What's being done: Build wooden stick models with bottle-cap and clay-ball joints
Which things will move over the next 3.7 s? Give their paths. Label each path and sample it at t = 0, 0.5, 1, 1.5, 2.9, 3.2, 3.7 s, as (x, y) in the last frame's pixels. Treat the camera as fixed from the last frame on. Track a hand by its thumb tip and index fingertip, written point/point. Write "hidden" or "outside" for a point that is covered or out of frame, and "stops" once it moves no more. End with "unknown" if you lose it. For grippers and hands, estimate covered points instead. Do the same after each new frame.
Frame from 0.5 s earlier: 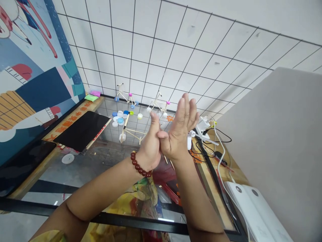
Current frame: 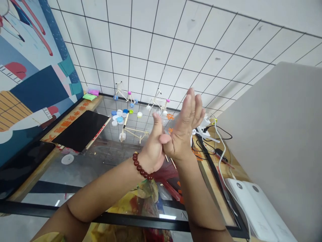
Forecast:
pink clay ball: hidden (163, 142) (160, 136) (173, 114) (158, 125) (165, 120) (162, 126)
right hand: (156, 128)/(184, 94) (163, 133)/(185, 93) (161, 140)/(157, 130) (173, 118)/(168, 115) (160, 128)/(156, 122) (167, 124)/(162, 116) (167, 128)/(160, 122)

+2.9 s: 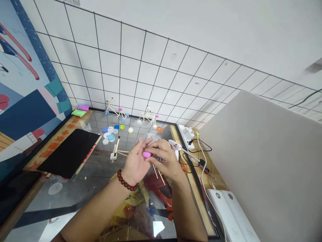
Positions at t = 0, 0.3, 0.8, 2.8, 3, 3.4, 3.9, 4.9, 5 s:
pink clay ball: (146, 155) (152, 150) (150, 154) (149, 149) (148, 150) (154, 157) (151, 160) (146, 164) (147, 164)
wooden stick tricycle model with white bottle-cap wheels: (122, 153) (122, 153) (122, 153) (128, 155) (128, 155) (128, 161) stops
left hand: (142, 138)/(152, 139) (155, 149)/(156, 148) (158, 153)/(157, 155) (119, 156)/(118, 144) (118, 151)/(122, 148) (119, 154)/(120, 144) (119, 154)/(121, 149) (118, 167)/(119, 151) (118, 167)/(119, 151)
right hand: (148, 157)/(145, 152) (155, 152)/(150, 146) (154, 156)/(148, 151) (149, 152)/(149, 148) (149, 152)/(149, 148) (153, 159)/(152, 155) (142, 165)/(138, 165) (140, 164)/(138, 157) (141, 163)/(138, 156)

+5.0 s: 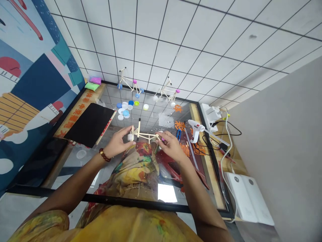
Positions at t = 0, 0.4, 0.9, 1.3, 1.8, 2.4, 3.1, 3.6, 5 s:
pink clay ball: (164, 141) (165, 139) (172, 143) (167, 143) (164, 143) (162, 143) (164, 136) (157, 138) (151, 137)
left hand: (135, 142)/(135, 127) (136, 143)/(135, 127) (136, 144)/(134, 125) (133, 144)/(134, 127) (133, 140)/(133, 124) (133, 143)/(131, 122) (131, 143)/(129, 120) (132, 143)/(130, 122) (126, 149)/(121, 120)
right hand: (157, 140)/(154, 133) (158, 143)/(156, 132) (164, 144)/(162, 141) (157, 145)/(158, 138) (155, 141)/(154, 136) (154, 144)/(153, 137) (161, 139)/(159, 132) (156, 140)/(156, 135) (154, 145)/(156, 132)

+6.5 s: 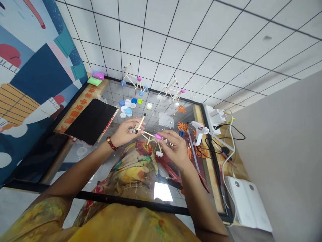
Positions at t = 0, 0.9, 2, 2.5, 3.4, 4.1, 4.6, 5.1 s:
pink clay ball: (158, 136) (160, 137) (158, 138) (158, 137) (158, 137) (159, 137) (173, 114) (184, 97)
wooden stick tricycle model with white bottle-cap wheels: (148, 136) (142, 130) (141, 131) (142, 130) (146, 136) (145, 133) (158, 114) (170, 99)
left hand: (145, 132)/(144, 131) (154, 145)/(167, 134) (154, 146)/(165, 138) (154, 146)/(164, 137) (132, 143)/(131, 120) (133, 140)/(135, 123) (147, 123)/(147, 105) (162, 107)/(162, 94)
right hand: (159, 141)/(156, 136) (157, 143)/(156, 136) (158, 143)/(157, 138) (158, 143)/(157, 138) (158, 147)/(162, 136) (155, 142)/(156, 142) (169, 119)/(170, 116) (179, 101)/(181, 96)

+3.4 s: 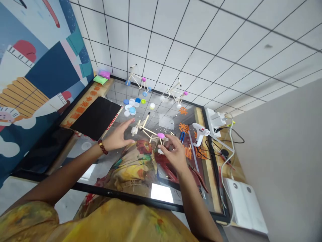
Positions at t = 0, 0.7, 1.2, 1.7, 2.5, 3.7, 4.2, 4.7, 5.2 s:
pink clay ball: (161, 136) (162, 136) (176, 114) (187, 99) (182, 102) stops
wooden stick tricycle model with white bottle-cap wheels: (149, 134) (148, 131) (161, 114) (174, 100) (171, 102) stops
left hand: (135, 141)/(135, 118) (136, 137)/(139, 121) (150, 122)/(152, 104) (165, 108)/(166, 95) (161, 108)/(162, 95) (148, 139)/(151, 133) (136, 127)/(138, 121) (144, 132)/(146, 127) (143, 136)/(147, 130)
right hand: (160, 145)/(164, 135) (157, 141)/(159, 141) (172, 119)/(173, 116) (182, 102)/(184, 97) (179, 110)/(181, 103) (148, 154)/(144, 145) (149, 154)/(148, 144) (166, 150)/(165, 148) (162, 151)/(160, 149)

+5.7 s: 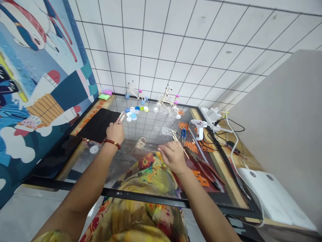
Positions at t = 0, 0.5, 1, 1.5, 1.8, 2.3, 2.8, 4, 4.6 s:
wrapped pair of wooden chopsticks: (121, 118) (126, 124) (130, 145) (140, 145) (140, 144) (140, 145) (141, 143) stops
blue-handled cutters: (183, 134) (183, 134) (183, 134) (183, 134) (183, 133) (181, 126) hidden (176, 118) (183, 145)
left hand: (120, 129)/(121, 127) (125, 134)/(123, 132) (136, 139)/(133, 140) (143, 139)/(143, 138) (143, 139)/(144, 138) (143, 139)/(144, 138) (144, 139)/(144, 139) (144, 139)/(144, 139) (145, 137)/(143, 131)
right hand: (160, 149)/(158, 148) (154, 154)/(153, 153) (155, 150)/(154, 147) (191, 150)/(192, 151) (188, 139)/(184, 136) (184, 132)/(185, 131) unknown

